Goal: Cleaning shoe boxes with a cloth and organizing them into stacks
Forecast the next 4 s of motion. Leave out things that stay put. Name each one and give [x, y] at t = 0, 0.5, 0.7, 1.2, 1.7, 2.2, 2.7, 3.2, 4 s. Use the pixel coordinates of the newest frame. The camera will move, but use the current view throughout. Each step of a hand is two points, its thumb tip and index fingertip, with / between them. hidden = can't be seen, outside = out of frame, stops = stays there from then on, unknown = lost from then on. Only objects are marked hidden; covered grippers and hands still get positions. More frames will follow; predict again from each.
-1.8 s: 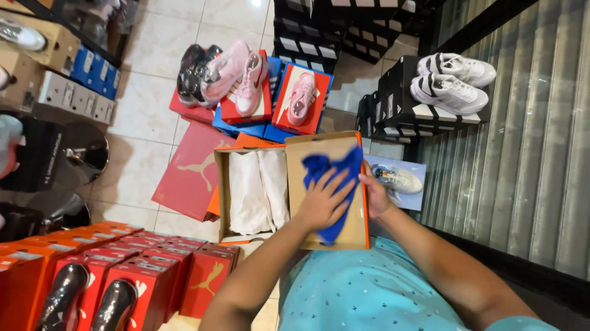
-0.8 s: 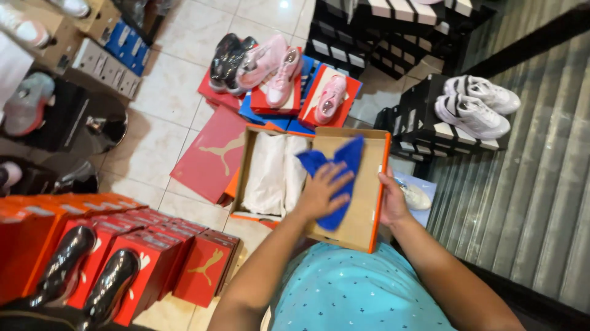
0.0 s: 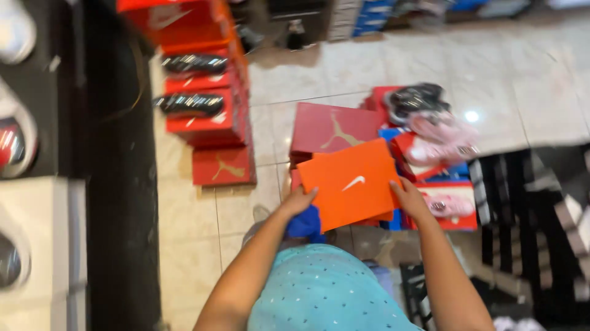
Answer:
blue cleaning cloth: [305, 224] [190, 226] [180, 214] [194, 188] [193, 181] [310, 208] [337, 154] [327, 147] [342, 183]
orange Nike shoe box: [350, 184] [242, 191] [218, 185] [218, 167] [221, 162] stops
left hand: [320, 190]/[311, 188] [204, 197]/[208, 198] [193, 189]/[193, 189] [194, 167]/[191, 169] [195, 163]/[186, 161] [282, 187]/[285, 184] [319, 161]/[316, 149] [320, 170]/[317, 159] [323, 165]/[312, 150]
right hand: [388, 181]/[393, 179] [279, 206]/[290, 190] [242, 195]/[256, 188] [237, 177]/[248, 168] [241, 176]/[255, 168] [302, 204]/[312, 192] [331, 167]/[342, 145] [328, 143]/[336, 153] [342, 196]/[343, 172]

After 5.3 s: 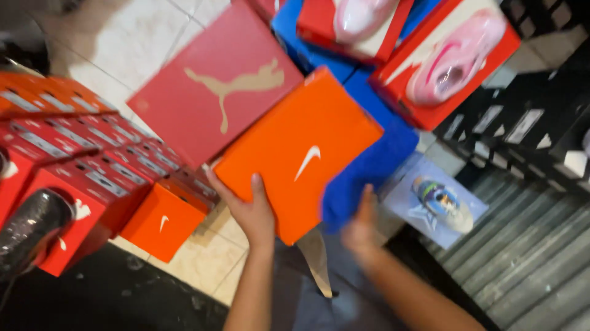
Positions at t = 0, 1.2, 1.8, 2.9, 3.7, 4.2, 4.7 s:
blue cleaning cloth: [371, 165] [269, 268] [230, 187] [324, 290] [370, 207] [425, 253] [406, 288]
orange Nike shoe box: [304, 161] [300, 170] [297, 171] [342, 267] [335, 219] [351, 226] [341, 228]
left hand: [258, 174]/[209, 168] [256, 291]/[252, 263] [219, 185]/[213, 171] [321, 315]/[325, 252] [387, 219]/[403, 198] [440, 282]/[464, 266] [408, 325]/[445, 314]
right hand: [351, 210]/[366, 189] [270, 311]/[268, 263] [316, 155]/[351, 104] [532, 268]/[507, 209] [448, 268]/[452, 243] [463, 272]/[466, 243] [451, 259]/[451, 238]

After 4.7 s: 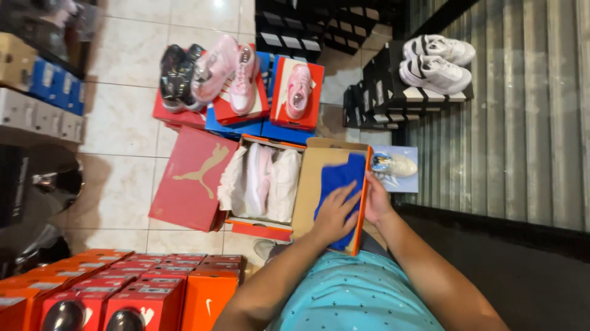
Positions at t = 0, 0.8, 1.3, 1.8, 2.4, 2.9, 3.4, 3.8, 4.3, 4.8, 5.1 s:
blue cleaning cloth: [341, 195] [291, 241] [285, 329] outside outside [250, 232] [258, 165] [245, 154] [244, 195] [239, 208] [246, 169]
orange Nike shoe box: [295, 191] [273, 182] [251, 273] [220, 321] [203, 316] stops
left hand: [357, 213]/[363, 192] [272, 213]/[269, 220] [257, 313]/[258, 305] outside outside [244, 243]/[246, 228] [252, 210]/[245, 214] [255, 224]/[248, 229] [252, 223]/[242, 229] [261, 227]/[251, 229] [252, 226]/[241, 230]
right hand: [368, 174]/[362, 165] [297, 162]/[296, 151] [279, 239]/[271, 217] [239, 297]/[239, 282] [223, 292]/[220, 273] [263, 256]/[258, 224] [268, 195]/[251, 177] [258, 175]/[240, 160] [236, 201]/[246, 192] [237, 213]/[239, 207] [247, 174]/[233, 171]

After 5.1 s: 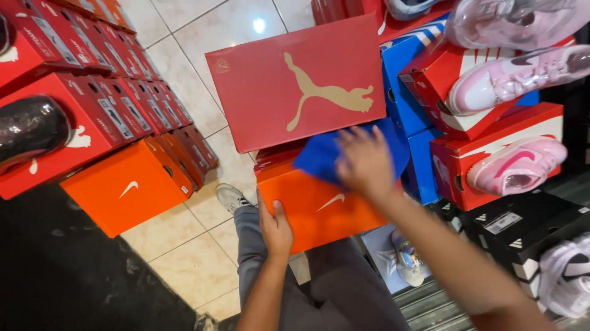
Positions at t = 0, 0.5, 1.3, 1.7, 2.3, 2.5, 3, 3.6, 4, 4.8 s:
blue cleaning cloth: [350, 154] [359, 162] [333, 206] [366, 150] [400, 199] [355, 212] [386, 197] [356, 205] [329, 189] [265, 178]
orange Nike shoe box: [327, 200] [327, 200] [341, 189] [345, 199] [373, 195] [376, 195] [370, 196] [368, 198] [376, 186] [336, 188]
left hand: [276, 203]/[259, 188] [276, 198]/[257, 181] [274, 205]/[249, 175] [269, 202]/[245, 177] [320, 185]/[310, 157] [322, 173]/[306, 148] [327, 173]/[314, 150] [315, 176]/[313, 153] [314, 189]/[303, 151] [260, 182]/[260, 179]
right hand: [342, 158]/[336, 137] [327, 185]/[344, 155] [300, 232]/[309, 203] [356, 156]/[366, 132] [400, 201]/[401, 200] [351, 213]/[354, 210] [378, 194]/[387, 192] [320, 192]/[354, 176] [296, 211]/[309, 174] [362, 174]/[386, 147]

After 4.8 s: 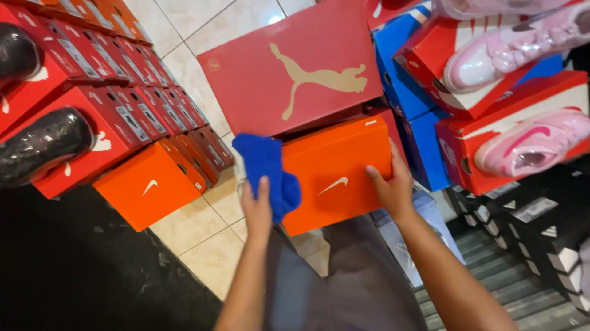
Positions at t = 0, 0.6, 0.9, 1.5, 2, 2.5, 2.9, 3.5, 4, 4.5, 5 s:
blue cleaning cloth: [267, 175] [369, 294] [378, 258] [384, 256] [206, 227] [311, 233] [217, 277] [135, 248] [126, 251] [138, 286] outside
orange Nike shoe box: [332, 182] [362, 279] [353, 277] [369, 274] [368, 268] [341, 206] [215, 261] [102, 208] [101, 204] [128, 219] [128, 219]
left hand: [262, 180]/[264, 176] [368, 323]/[384, 285] [391, 281]/[393, 256] [404, 288]/[406, 256] [183, 230]/[195, 230] [304, 214]/[290, 205] [200, 258]/[197, 246] [114, 222]/[123, 222] [108, 222]/[106, 227] [120, 263]/[135, 266] [230, 313]/[238, 295]
right hand: [364, 166]/[386, 138] [462, 315]/[447, 283] [429, 307]/[436, 303] [436, 301]/[444, 299] [411, 236]/[434, 202] [380, 196]/[386, 169] [287, 241]/[292, 202] [169, 199]/[177, 172] [167, 201]/[186, 175] [342, 263]/[346, 251] [394, 288]/[395, 274]

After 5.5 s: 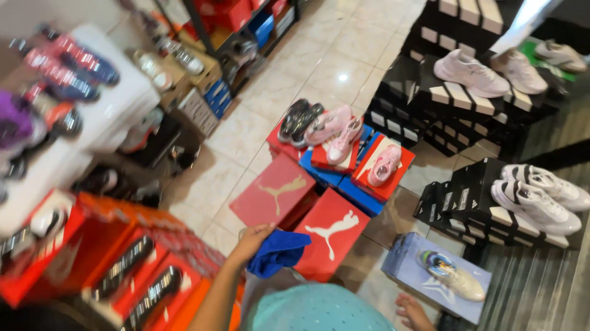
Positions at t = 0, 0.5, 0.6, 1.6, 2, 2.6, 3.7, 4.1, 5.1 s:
blue cleaning cloth: [277, 252] [207, 209] [215, 204] [267, 210] [255, 246] [253, 260] [299, 274] [292, 275] [236, 243]
red Puma shoe box with white logo: [330, 233] [330, 233] [330, 233] [330, 233] [330, 233] [330, 233] [331, 237] [326, 240] [284, 200]
left hand: [270, 227]/[275, 236] [212, 184]/[217, 196] [220, 181]/[224, 191] [262, 179]/[268, 180] [275, 186]/[267, 181] [271, 178]/[264, 175] [343, 216]/[358, 204] [346, 218]/[352, 209] [312, 176]/[321, 172]
right hand: [401, 298]/[398, 293] [333, 289]/[340, 282] [328, 273]/[332, 267] [264, 212]/[275, 214] [254, 244]/[261, 254] [253, 271]/[252, 269] [307, 262]/[306, 271] [305, 264]/[301, 271] [247, 235]/[241, 244]

